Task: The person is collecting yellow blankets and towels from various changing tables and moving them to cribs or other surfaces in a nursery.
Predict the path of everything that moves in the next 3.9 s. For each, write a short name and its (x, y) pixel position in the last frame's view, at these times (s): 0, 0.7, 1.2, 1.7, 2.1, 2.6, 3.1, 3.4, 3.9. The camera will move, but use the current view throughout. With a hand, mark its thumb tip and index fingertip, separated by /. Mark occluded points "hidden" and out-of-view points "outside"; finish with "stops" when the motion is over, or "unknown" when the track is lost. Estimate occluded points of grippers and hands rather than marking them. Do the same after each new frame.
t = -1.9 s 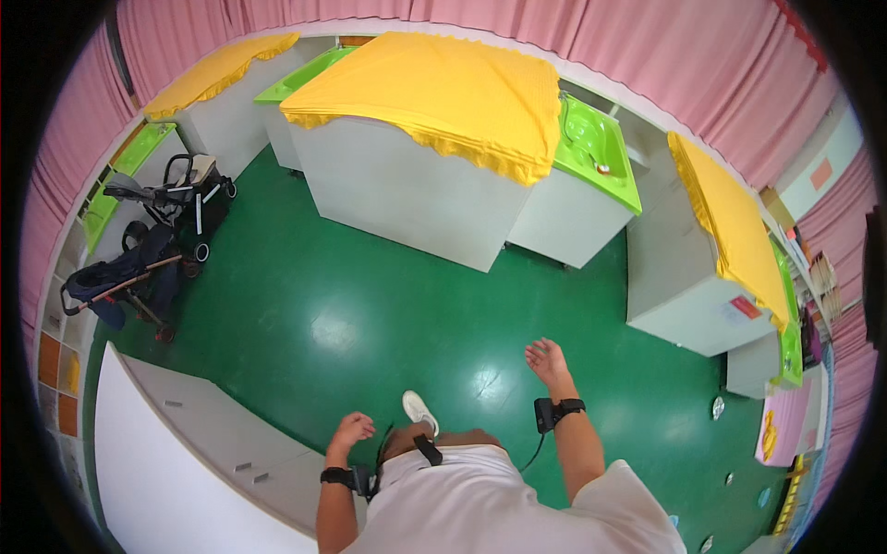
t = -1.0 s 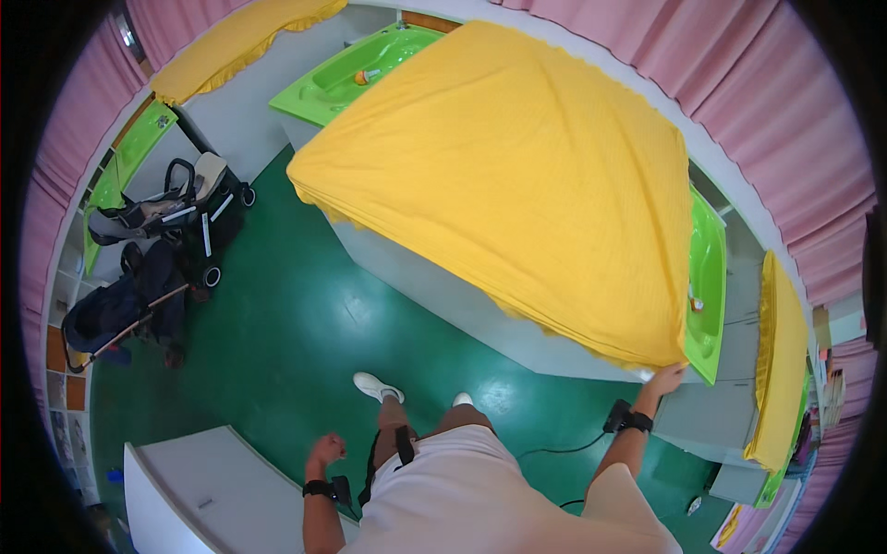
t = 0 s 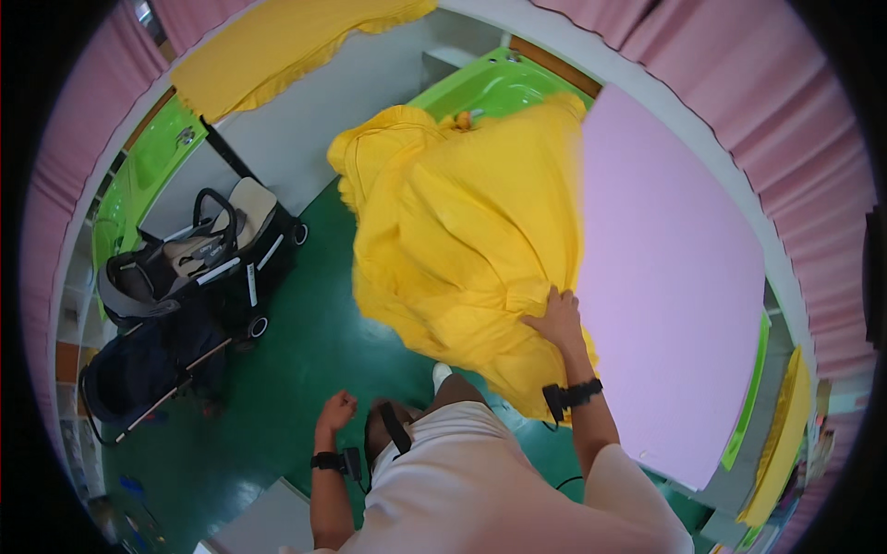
yellow ruffled blanket: (464, 242) (307, 249) (246, 249) (220, 221) (219, 208) (225, 255) (217, 412) (269, 448) (260, 553)
left hand: (352, 397)/(352, 399) (245, 244)/(244, 219) (178, 237)/(189, 232) (174, 197)/(180, 200) (191, 191)/(189, 199) unknown
right hand: (524, 319)/(550, 288) (171, 236)/(151, 209) (278, 174)/(278, 171) (214, 191)/(206, 198) (164, 144)/(156, 164) (140, 207)/(131, 236) (146, 423)/(151, 441) (198, 422)/(214, 448) (228, 549)/outside

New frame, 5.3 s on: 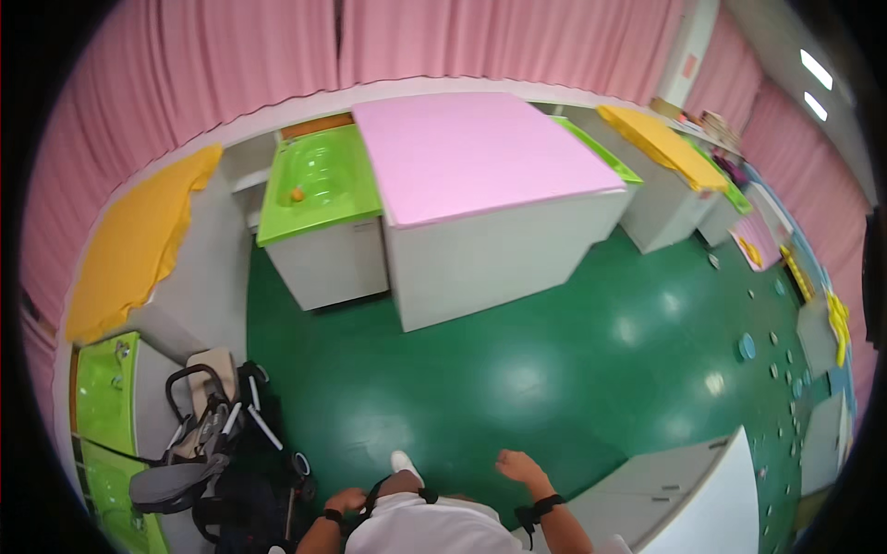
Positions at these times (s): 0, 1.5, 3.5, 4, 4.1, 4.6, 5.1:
yellow ruffled blanket: (136, 242) (136, 242) (139, 255) (144, 255) (148, 261) (150, 304) (217, 330)
left hand: (367, 497)/(363, 498) (232, 294)/(235, 296) (121, 284)/(113, 298) (166, 263)/(162, 269) (165, 284)/(163, 292) (221, 371)/(224, 378) unknown
right hand: (497, 459)/(500, 454) (312, 234)/(317, 238) (132, 213)/(126, 220) (139, 240)/(131, 258) (155, 242)/(139, 253) (177, 284)/(178, 307) (246, 329)/(262, 354)

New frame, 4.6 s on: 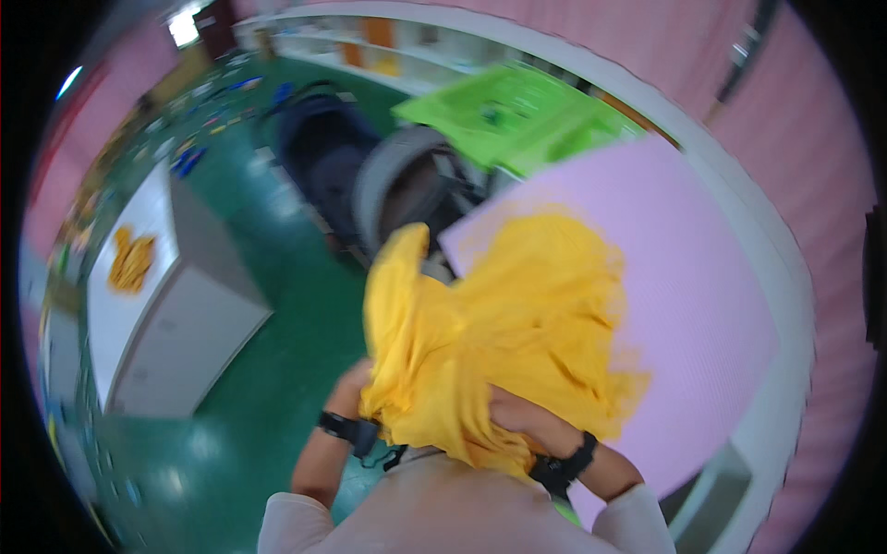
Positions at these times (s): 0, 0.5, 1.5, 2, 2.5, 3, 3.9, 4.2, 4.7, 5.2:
yellow ruffled blanket: (499, 339) (344, 404) (131, 313) (96, 258) (117, 319) stops
right hand: (459, 409)/(438, 384) (362, 426)/(328, 411) (154, 289)/(151, 283) (84, 220)/(82, 210) (141, 364)/(135, 357) (114, 449)/(115, 449) (141, 532)/(142, 530) unknown

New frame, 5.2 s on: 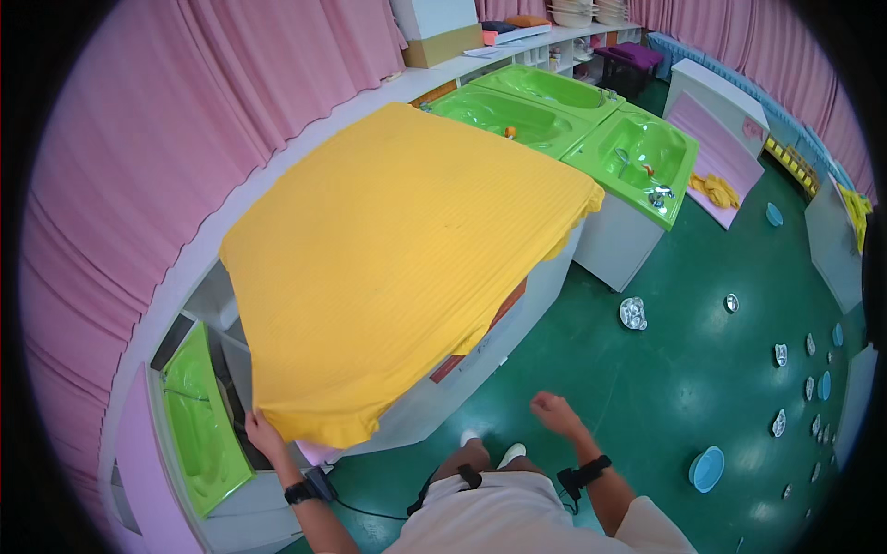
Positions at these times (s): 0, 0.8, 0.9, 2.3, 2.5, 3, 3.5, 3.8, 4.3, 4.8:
yellow ruffled blanket: (395, 256) (563, 245) (572, 247) (640, 464) (611, 487) outside outside outside hidden hidden
left hand: (259, 404)/(261, 410) (622, 259)/(623, 222) (609, 246)/(608, 199) (664, 427)/(651, 448) (680, 489)/(667, 500) outside outside unknown
right hand: (534, 403)/(535, 401) (687, 289)/(683, 279) (707, 286)/(700, 277) (668, 499)/(673, 492) (602, 505)/(608, 499) outside unknown

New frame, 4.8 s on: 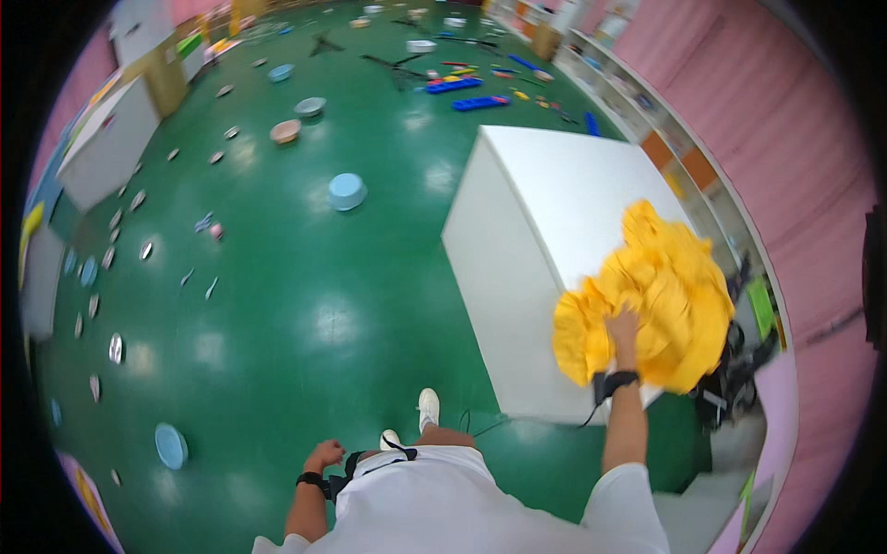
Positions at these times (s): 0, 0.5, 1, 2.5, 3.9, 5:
left hand: (348, 445)/(344, 447) (335, 458)/(339, 461) (266, 420)/(273, 423) (120, 406)/(123, 407) unknown
right hand: (607, 313)/(627, 304) (329, 368)/(323, 363) (372, 272)/(376, 270) (122, 306)/(128, 308) (60, 381)/(61, 380) unknown

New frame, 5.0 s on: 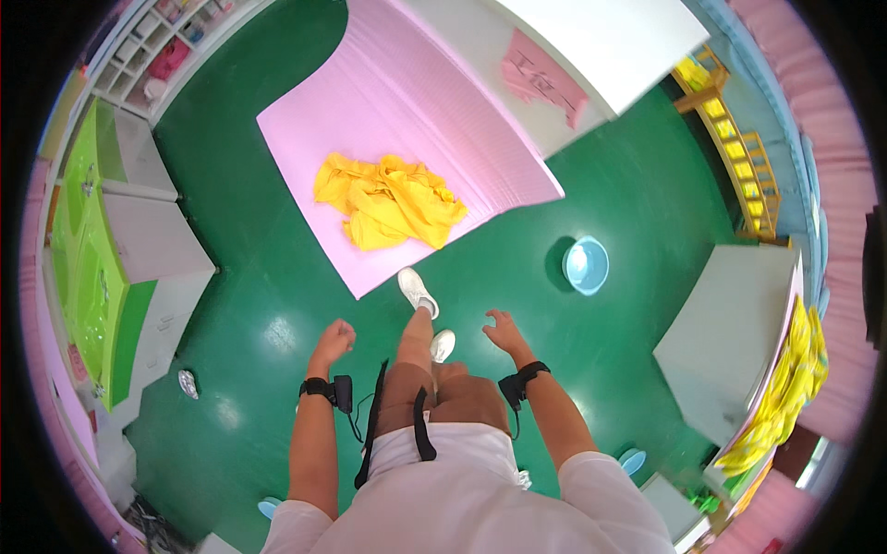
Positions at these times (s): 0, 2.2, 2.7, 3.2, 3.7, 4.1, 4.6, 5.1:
yellow ruffled blanket: (388, 201) (219, 455) (178, 469) (161, 484) (161, 505) (167, 520) (166, 528) (178, 544)
left hand: (351, 331)/(350, 330) (203, 510)/(190, 497) (163, 508)/(158, 499) (174, 529)/(179, 526) (161, 524)/(165, 525) (167, 536)/(172, 537) (166, 546)/(168, 544) outside
right hand: (487, 323)/(490, 309) (181, 503)/(157, 490) (136, 482)/(136, 486) (138, 502)/(134, 497) (146, 518)/(142, 514) (154, 532)/(153, 531) (155, 540)/(153, 538) (166, 552)/outside

